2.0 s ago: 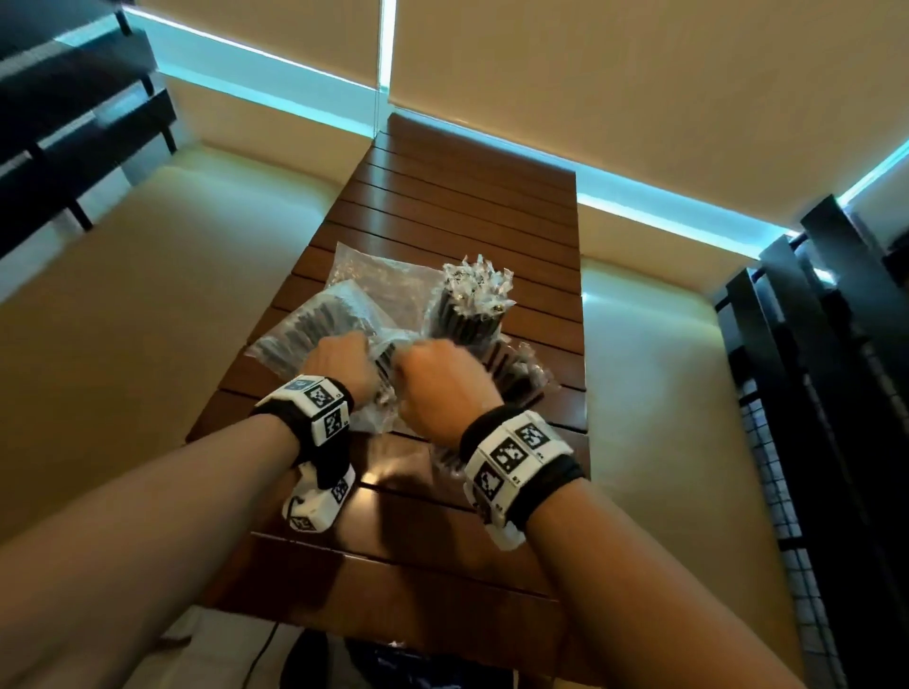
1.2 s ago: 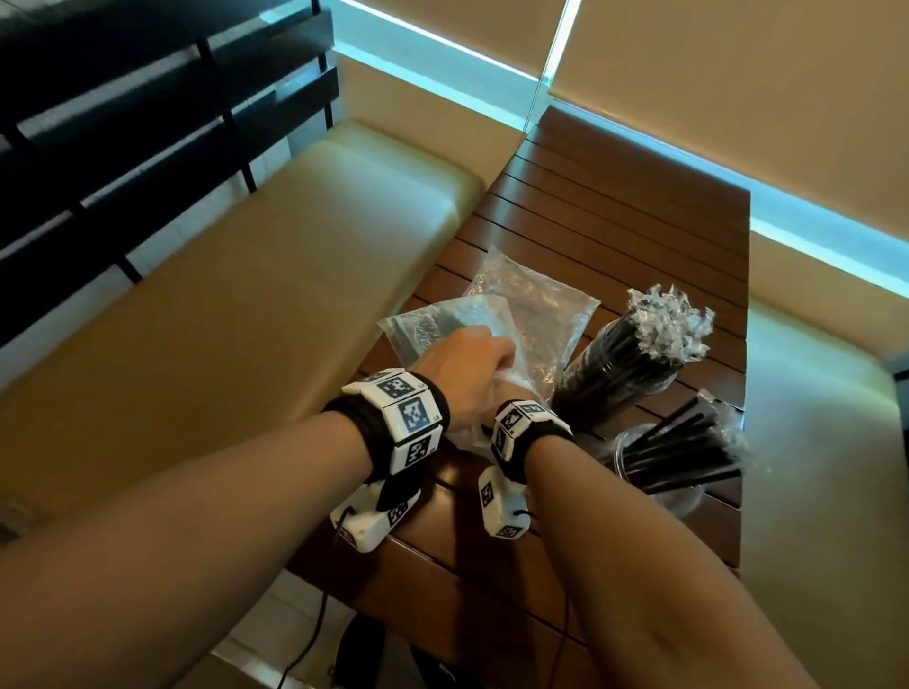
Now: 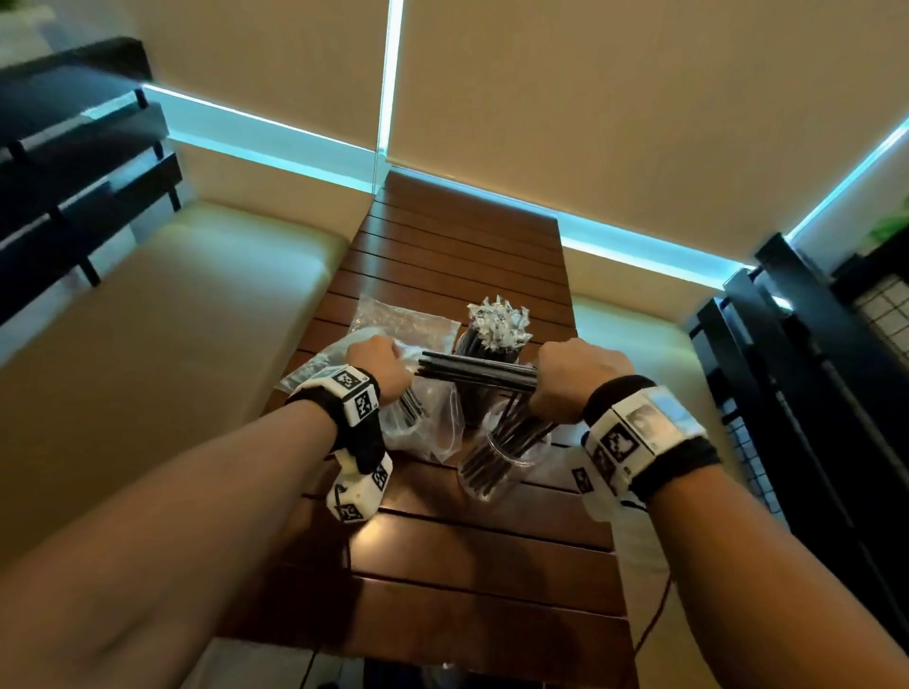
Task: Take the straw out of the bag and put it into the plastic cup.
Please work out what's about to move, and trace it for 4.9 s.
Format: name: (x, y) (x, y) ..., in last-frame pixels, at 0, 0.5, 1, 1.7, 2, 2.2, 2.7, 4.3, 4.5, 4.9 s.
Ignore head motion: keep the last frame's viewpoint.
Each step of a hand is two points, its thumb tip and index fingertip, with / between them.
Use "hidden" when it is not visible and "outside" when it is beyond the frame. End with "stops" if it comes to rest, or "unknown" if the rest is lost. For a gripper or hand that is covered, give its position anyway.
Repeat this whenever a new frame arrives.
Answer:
clear plastic bag of straws: (381, 391) (372, 376) (372, 376) (372, 376) (372, 376) (372, 376) (372, 376) (346, 377) (341, 375) (352, 366)
bundle of wrapped black straws: (486, 374) (452, 290) (492, 313) (517, 348) (515, 393) (507, 398) hidden hidden hidden hidden
left hand: (402, 368)/(400, 374) (504, 269)/(500, 291) (516, 323)/(491, 341) (563, 340)/(534, 357) (539, 410)/(514, 416) (528, 422)/(505, 407) (512, 419)/(533, 364) (373, 424)/(384, 423) (364, 421)/(375, 419) (378, 404)/(384, 404)
right hand: (528, 396)/(544, 389) (472, 372)/(480, 370) (531, 207)/(511, 233) (504, 435)/(567, 392) (487, 438)/(528, 392) (488, 443)/(525, 397) (484, 444)/(527, 391) (381, 460)/(377, 454) unknown

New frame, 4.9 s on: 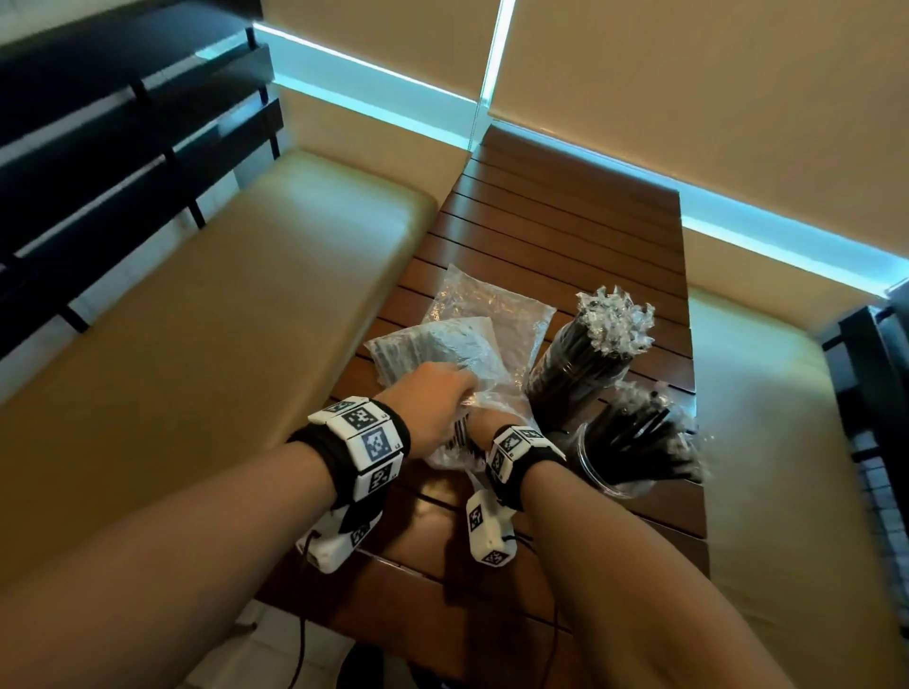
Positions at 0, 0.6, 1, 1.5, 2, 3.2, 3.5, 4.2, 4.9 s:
clear plastic bag of straws: (443, 358) (466, 377) (463, 390) (472, 382) (487, 389) stops
bundle of wrapped black straws: hidden (485, 422) (506, 411) (666, 347) (657, 274) (688, 380) (706, 426) (732, 442) (650, 351)
left hand: (463, 401)/(470, 402) (485, 396)/(487, 403) (484, 379)/(482, 389) (543, 405)/(535, 364) (764, 285)/(703, 320) (656, 439)/(643, 357) (580, 462)/(605, 447) (650, 471)/(637, 396) (699, 381)/(667, 402)
right hand: (470, 412)/(471, 416) (492, 435)/(498, 425) (520, 444)/(532, 440) (700, 419)/(721, 442) (580, 389)/(607, 345) (785, 309)/(814, 353) (818, 340)/(834, 381) (834, 348)/(879, 392) (626, 504)/(689, 402)

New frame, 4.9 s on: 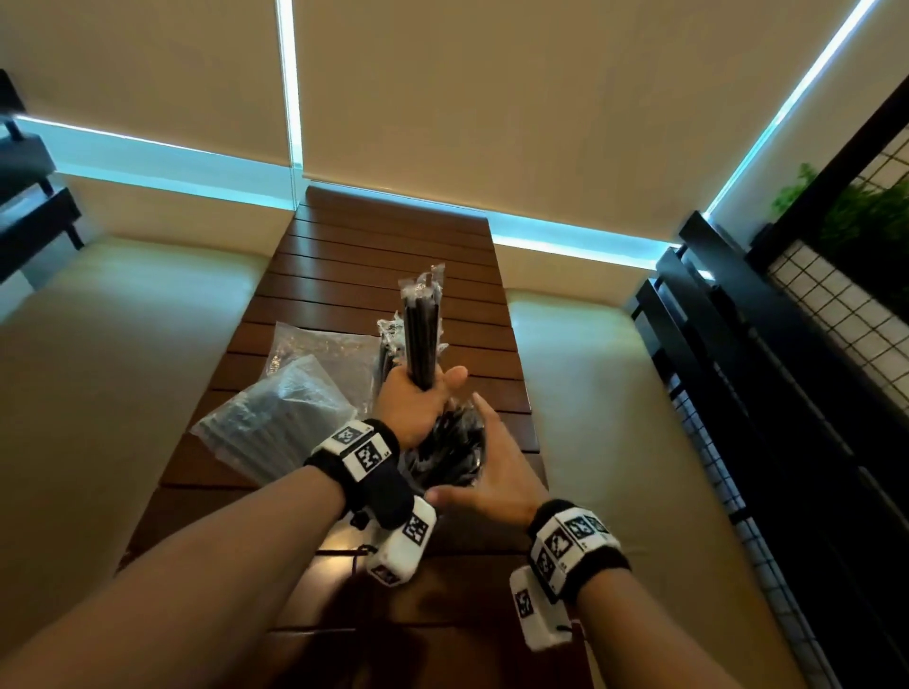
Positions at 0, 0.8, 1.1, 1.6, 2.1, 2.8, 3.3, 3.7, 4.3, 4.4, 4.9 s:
clear plastic bag of straws: (277, 422) (277, 422) (277, 422) (259, 426) (211, 437) (221, 439) (274, 445) (244, 420) stops
bundle of wrapped black straws: hidden hidden hidden hidden hidden (311, 450) (352, 414) (389, 297) (370, 325) (383, 334) (371, 338)
left hand: (461, 369)/(448, 393) (435, 428)/(421, 428) (418, 450)/(415, 429) (302, 475)/(300, 425) (275, 436)/(281, 436) (258, 434)/(273, 427) (291, 400)/(294, 399) (379, 409)/(380, 368) (407, 321)/(370, 357) (406, 339)/(383, 363) (428, 322)/(388, 342)
right hand: (421, 486)/(469, 388) (399, 393)/(392, 394) (401, 423)/(400, 402) (344, 476)/(354, 485) (305, 461)/(308, 458) (312, 459)/(317, 459) (391, 424)/(404, 423) (421, 351)/(436, 359) (421, 239)/(413, 226) (390, 236)/(372, 230) (421, 384)/(454, 352)

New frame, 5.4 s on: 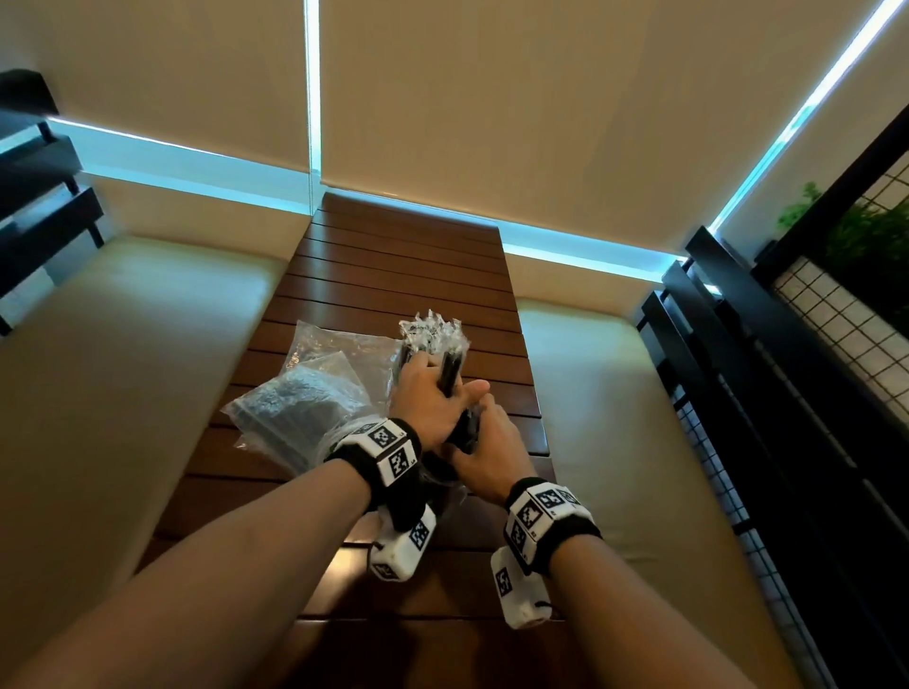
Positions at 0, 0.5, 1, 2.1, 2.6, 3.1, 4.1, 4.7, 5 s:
clear plastic bag of straws: (301, 412) (301, 412) (301, 412) (260, 428) (244, 448) (278, 439) (275, 414) stops
bundle of wrapped black straws: hidden hidden hidden hidden (304, 470) (316, 449) (377, 297) (402, 311) (434, 345)
left hand: (484, 377)/(456, 395) (486, 399)/(454, 314) (490, 422)/(476, 370) (280, 426)/(298, 418) (265, 447)/(281, 441) (284, 427)/(291, 429) (430, 329)/(421, 332) (430, 326)/(405, 344) (464, 378)/(441, 363)
right hand: (437, 445)/(460, 406) (450, 444)/(460, 409) (447, 452)/(458, 402) (312, 462)/(333, 450) (305, 495)/(320, 491) (329, 460)/(338, 457) (400, 376)/(409, 366) (408, 213)/(398, 231) (444, 279)/(464, 313)

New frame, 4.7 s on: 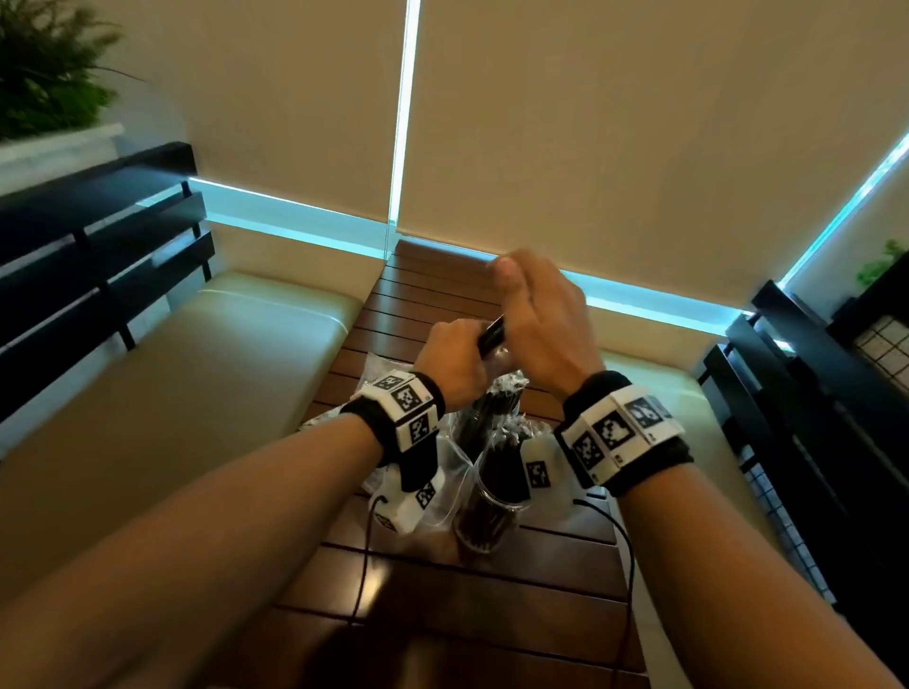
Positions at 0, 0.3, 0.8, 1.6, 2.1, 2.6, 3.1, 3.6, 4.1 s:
clear plastic bag of straws: (376, 448) (376, 448) (376, 448) (376, 448) (376, 417) (394, 437) (379, 446) (396, 444) (377, 429)
bundle of wrapped black straws: (489, 338) (515, 369) (539, 434) hidden hidden hidden hidden hidden hidden
bundle of wrapped black straws: hidden hidden hidden hidden hidden hidden (400, 475) (414, 446) (511, 375)
left hand: (511, 353)/(491, 365) (538, 402)/(518, 386) (494, 474)/(489, 440) (483, 477)/(481, 482) (411, 459)/(410, 439) (411, 418)/(406, 418) (401, 424)/(395, 422) (404, 407)/(402, 408) (438, 448)/(433, 416)
right hand: (508, 257)/(496, 271) (528, 313)/(546, 341) (569, 357)/(578, 377) (506, 428)/(510, 405) (474, 412)/(484, 406) (410, 477)/(421, 449) (401, 492)/(414, 478) (425, 461)/(433, 460) (532, 411)/(543, 431)

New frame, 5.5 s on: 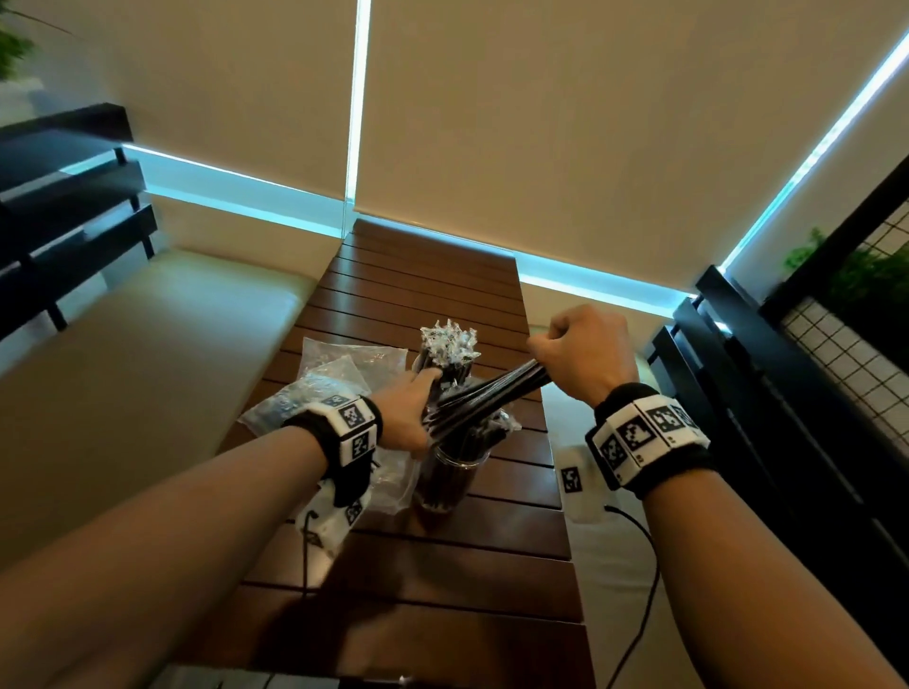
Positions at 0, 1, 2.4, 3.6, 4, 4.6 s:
clear plastic bag of straws: (315, 405) (315, 405) (345, 430) (355, 416) (362, 422) (362, 422)
bundle of wrapped black straws: (486, 398) (473, 412) hidden hidden hidden hidden
bundle of wrapped black straws: hidden hidden hidden (419, 386) (416, 307) (395, 303)
left hand: (430, 455)/(442, 370) (439, 429)/(433, 436) (360, 393)/(366, 391) (356, 368)/(362, 375) (451, 359)/(452, 340) (416, 316)/(386, 338)
right hand: (539, 333)/(551, 357) (484, 357)/(496, 374) (330, 453)/(338, 440) (462, 399)/(464, 391) (447, 368)/(449, 361) (488, 195)/(460, 214)

